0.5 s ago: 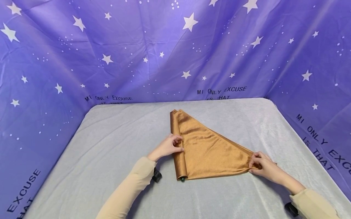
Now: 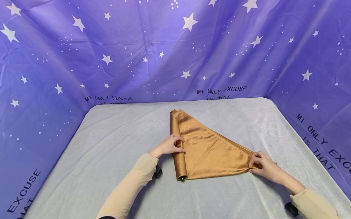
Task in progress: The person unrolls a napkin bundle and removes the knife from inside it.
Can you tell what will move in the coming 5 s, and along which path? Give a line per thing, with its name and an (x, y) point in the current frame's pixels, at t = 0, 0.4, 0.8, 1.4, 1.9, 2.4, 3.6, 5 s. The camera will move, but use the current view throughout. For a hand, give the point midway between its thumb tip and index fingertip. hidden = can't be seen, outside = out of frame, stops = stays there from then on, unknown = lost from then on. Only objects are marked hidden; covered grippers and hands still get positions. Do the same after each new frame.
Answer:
green-handled knife: (183, 179) (182, 179) (182, 179) (181, 180) (180, 180) (176, 180) (173, 180) (173, 180)
left hand: (187, 147) (185, 147) (184, 147) (182, 146) (177, 145) (172, 145) (169, 148) (176, 146)

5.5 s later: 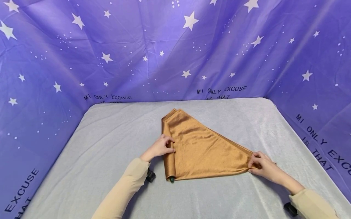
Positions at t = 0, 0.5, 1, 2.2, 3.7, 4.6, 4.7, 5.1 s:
green-handled knife: (172, 180) (171, 180) (171, 180) (167, 181) (164, 180) stops
left hand: (177, 147) (176, 147) (174, 146) (167, 144) (157, 146) (160, 145) (161, 146) (164, 148)

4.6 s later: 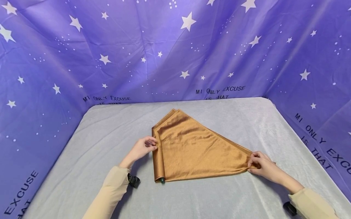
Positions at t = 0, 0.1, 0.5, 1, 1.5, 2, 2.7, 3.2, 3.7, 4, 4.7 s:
green-handled knife: (162, 181) (162, 181) (162, 181) (162, 181) (162, 181) (160, 181) (156, 183) (152, 183) (149, 184) stops
left hand: (159, 146) (160, 146) (164, 149) (166, 151) (165, 152) (163, 153) (157, 151) (152, 151) (149, 151) stops

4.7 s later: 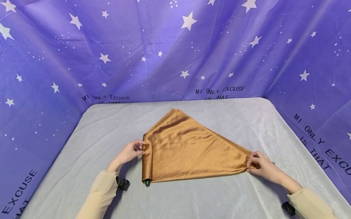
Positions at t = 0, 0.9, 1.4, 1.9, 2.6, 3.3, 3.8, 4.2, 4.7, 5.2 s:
green-handled knife: (148, 182) (147, 183) (148, 183) (147, 182) (145, 183) (142, 184) (140, 160) stops
left hand: (147, 150) (152, 153) (156, 155) (155, 156) (152, 154) (146, 154) (140, 153) (137, 153) stops

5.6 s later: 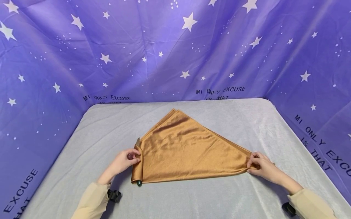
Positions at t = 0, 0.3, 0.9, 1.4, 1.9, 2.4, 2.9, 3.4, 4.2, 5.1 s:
green-handled knife: (139, 161) (139, 161) (138, 161) (138, 161) (135, 161) (131, 162) stops
left hand: (142, 159) (144, 160) (144, 162) (142, 162) (140, 162) (134, 162) (131, 162) (130, 161) (135, 167) (135, 169)

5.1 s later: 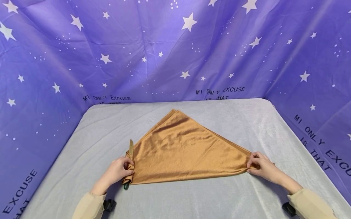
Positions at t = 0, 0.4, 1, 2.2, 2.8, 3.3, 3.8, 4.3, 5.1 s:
green-handled knife: (129, 162) (129, 162) (124, 163) (123, 162) (123, 162) (124, 162) (124, 162) (122, 162) (115, 163)
left hand: (135, 169) (132, 168) (123, 168) (122, 168) (126, 173) (127, 174) (126, 173) (122, 173) (111, 170)

